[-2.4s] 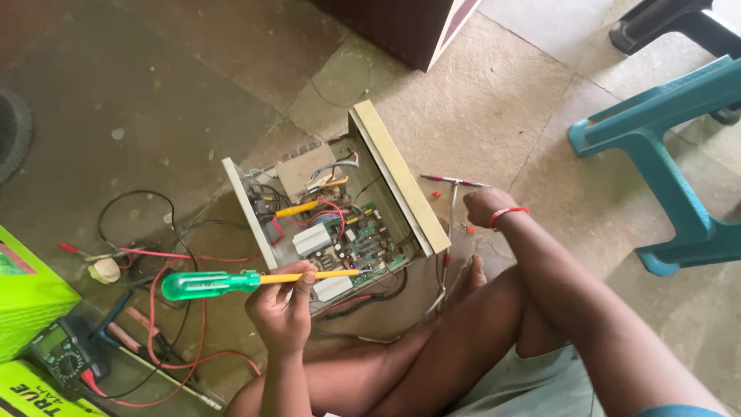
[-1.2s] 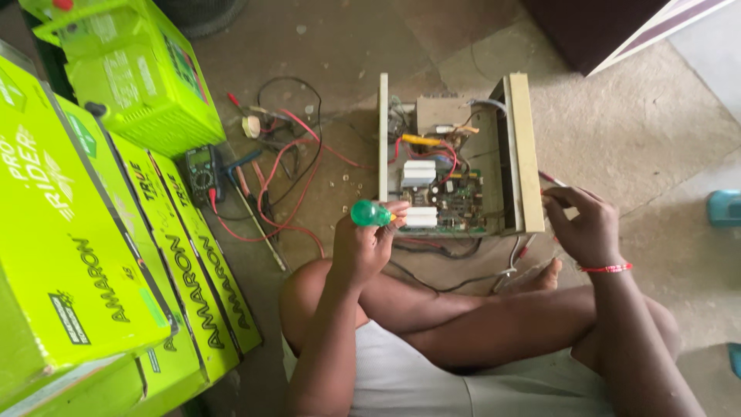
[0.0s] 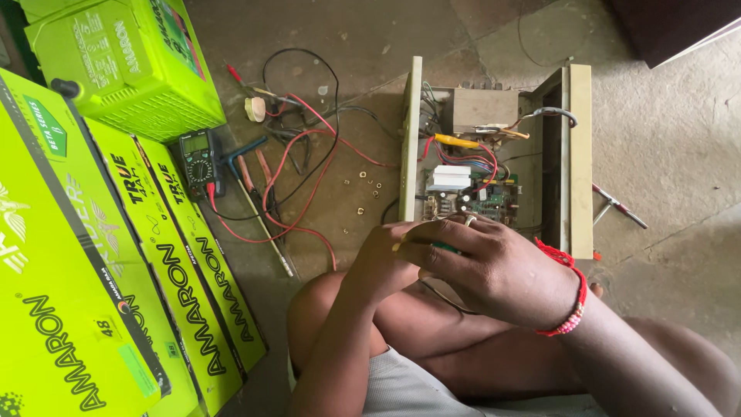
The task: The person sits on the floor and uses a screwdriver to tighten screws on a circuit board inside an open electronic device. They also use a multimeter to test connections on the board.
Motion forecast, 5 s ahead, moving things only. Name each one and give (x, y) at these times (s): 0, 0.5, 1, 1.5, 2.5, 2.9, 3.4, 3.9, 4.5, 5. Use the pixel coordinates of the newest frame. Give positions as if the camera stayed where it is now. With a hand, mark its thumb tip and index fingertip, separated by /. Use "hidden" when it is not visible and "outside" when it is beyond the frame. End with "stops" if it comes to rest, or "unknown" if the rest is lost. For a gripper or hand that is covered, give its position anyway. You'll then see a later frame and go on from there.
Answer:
screwdriver with green handle and yellow shaft: (435, 244) (435, 248) (444, 242) (451, 245) (447, 236) (444, 247) (458, 243) (456, 248) (439, 252) (451, 240)
right hand: (438, 277)/(405, 249) (438, 287)/(411, 257) (451, 283)/(434, 237) (467, 277)/(454, 261) (472, 273)/(449, 254) (467, 283)/(449, 243) (488, 282)/(464, 259) (473, 290)/(442, 248) (476, 291)/(433, 258) (469, 276)/(438, 246)

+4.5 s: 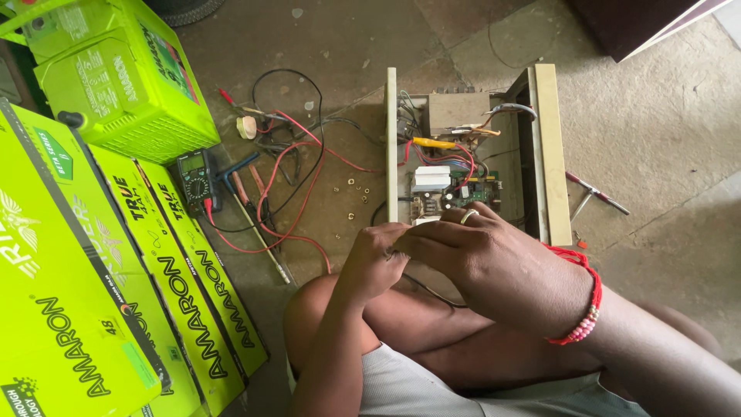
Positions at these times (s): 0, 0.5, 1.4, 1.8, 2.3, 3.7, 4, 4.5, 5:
screwdriver with green handle and yellow shaft: (417, 243) (427, 231) (429, 231) (429, 239) (422, 249) stops
left hand: (408, 249)/(415, 227) (421, 242)/(419, 224) (425, 246)/(428, 228) (440, 247)/(428, 229) (422, 245)/(430, 228) (429, 242)/(423, 221) (422, 243)/(424, 231) stops
right hand: (449, 274)/(407, 246) (441, 260)/(411, 234) (441, 255)/(419, 231) (439, 256)/(424, 214) (438, 269)/(418, 227) (453, 252)/(412, 223) (443, 260)/(413, 224) (437, 262)/(417, 226) (443, 266)/(412, 228)

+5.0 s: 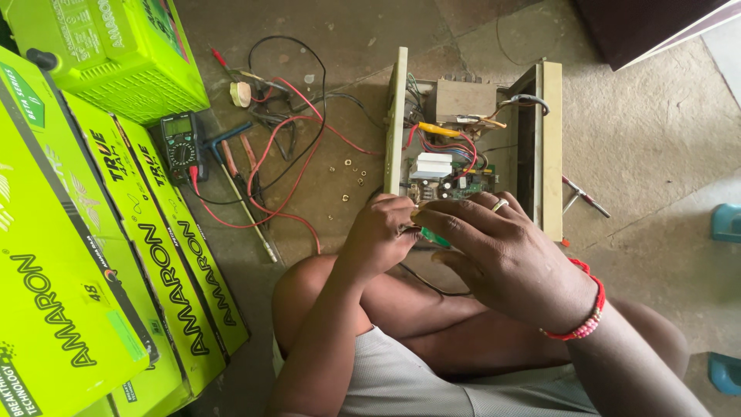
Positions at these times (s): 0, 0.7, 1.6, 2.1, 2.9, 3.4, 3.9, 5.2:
screwdriver with green handle and yellow shaft: (424, 232) (424, 228) (427, 228) (428, 235) (646, 242) (664, 246) (660, 251) (641, 250)
left hand: (419, 233)/(421, 220) (420, 233)/(418, 221) (421, 233)/(419, 220) (426, 235)/(425, 217) (415, 252)/(412, 239) (394, 243)/(393, 231) (406, 237)/(407, 231) (401, 231)/(400, 229)
right hand: (449, 256)/(422, 215) (444, 250)/(428, 205) (454, 245)/(432, 212) (458, 248)/(430, 219) outside/(722, 196) outside/(734, 200) outside/(724, 200) (719, 187)/(693, 195)

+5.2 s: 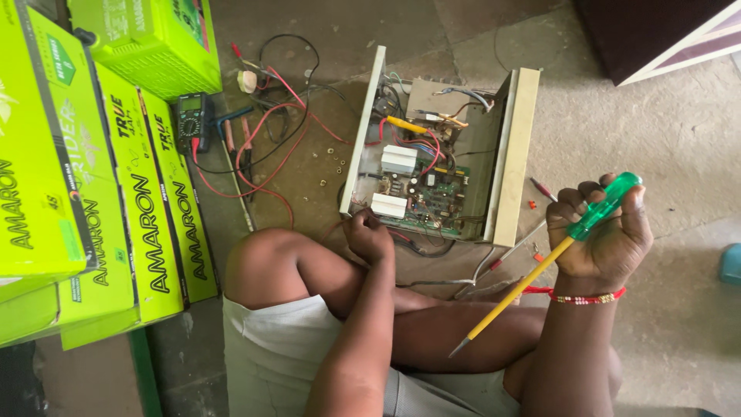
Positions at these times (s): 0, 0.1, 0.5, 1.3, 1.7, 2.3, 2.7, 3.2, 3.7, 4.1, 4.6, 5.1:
screwdriver with green handle and yellow shaft: (559, 249) (560, 250) (557, 249) (551, 250) (550, 250) (548, 250) (546, 249) (544, 251) (635, 257) (714, 320) (697, 299) (692, 303)
left hand: (370, 216)/(369, 213) (370, 216)/(369, 212) (371, 218)/(369, 216) (371, 219)/(370, 213) (372, 218)/(369, 214) (374, 217)/(369, 215) (376, 218)/(371, 210) (373, 220)/(369, 218) (421, 223)/(417, 222) (551, 232)/(548, 235) (541, 238)/(539, 242) (562, 223)/(558, 223)
right hand: (643, 190)/(612, 195) (644, 190)/(612, 195) (639, 188)/(608, 191) (625, 187)/(597, 186) (622, 189)/(595, 187) (616, 187)/(591, 187) (615, 186)/(591, 185) (611, 182)/(586, 183) outside/(718, 219) outside outside outside

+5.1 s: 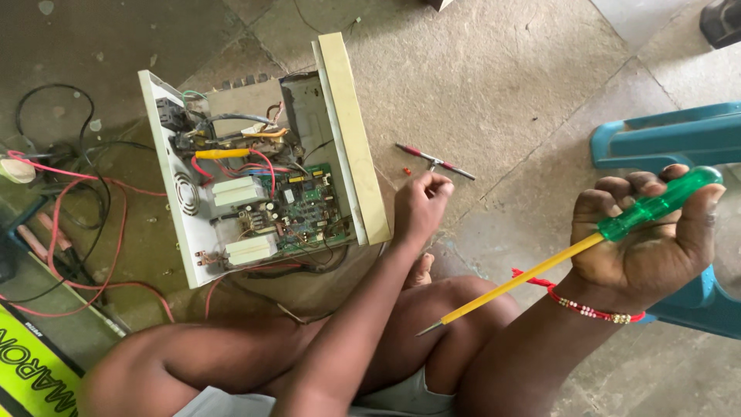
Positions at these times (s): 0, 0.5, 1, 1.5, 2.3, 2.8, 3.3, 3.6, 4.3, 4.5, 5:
screwdriver with green handle and yellow shaft: (582, 246) (574, 244) (583, 246) (595, 257) (585, 248) (579, 246) (586, 240) (538, 222) (467, 205) (456, 212) (398, 286)
grey power cable: (303, 321) (321, 352) (310, 330) stops
left hand: (451, 189)/(448, 188) (396, 283)/(392, 281) (420, 240)/(420, 238) (461, 179)/(459, 179) (467, 180)/(464, 178) (457, 193)/(457, 199) (456, 194)/(453, 190) (269, 240)/(266, 235) (174, 222)/(178, 219) (166, 217)/(172, 213) (171, 192)/(179, 191)
right hand: (714, 197)/(670, 198) (699, 195)/(659, 197) (702, 199)/(663, 201) (714, 210)/(673, 209) (712, 203)/(670, 201) (708, 200)/(665, 198) (715, 193)/(672, 189) (648, 155)/(612, 154) (519, 135)/(500, 139) (496, 145)/(483, 146) (388, 144)/(379, 144)

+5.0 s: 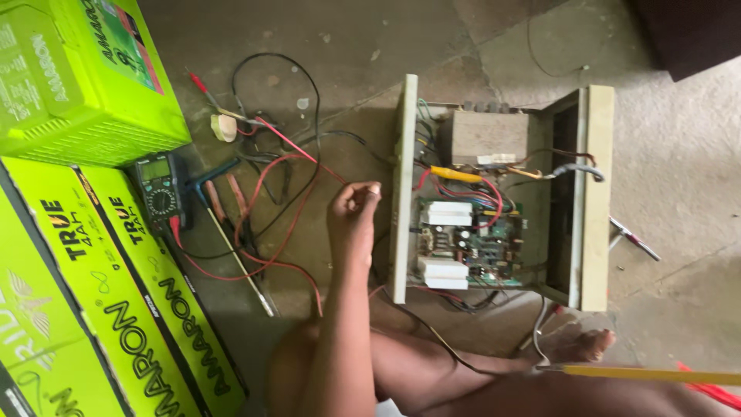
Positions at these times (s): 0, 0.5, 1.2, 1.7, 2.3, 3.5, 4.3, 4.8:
screwdriver with green handle and yellow shaft: (712, 378) (587, 179) (487, 150) (478, 155) (476, 155) (445, 181) (464, 176) (470, 172)
left hand: (375, 187)/(378, 187) (375, 182)/(379, 181) (375, 180)/(380, 179) (374, 177)/(377, 178) (372, 176)/(376, 177) (443, 189)/(445, 174) (451, 187)/(458, 171) (475, 186)/(486, 166)
right hand: (735, 232)/(702, 224) (641, 135)/(614, 125) (559, 131)/(554, 110) (549, 130)/(541, 112) (541, 129)/(537, 112) (436, 162)/(452, 130) (473, 190)/(499, 161) (481, 188)/(509, 161)

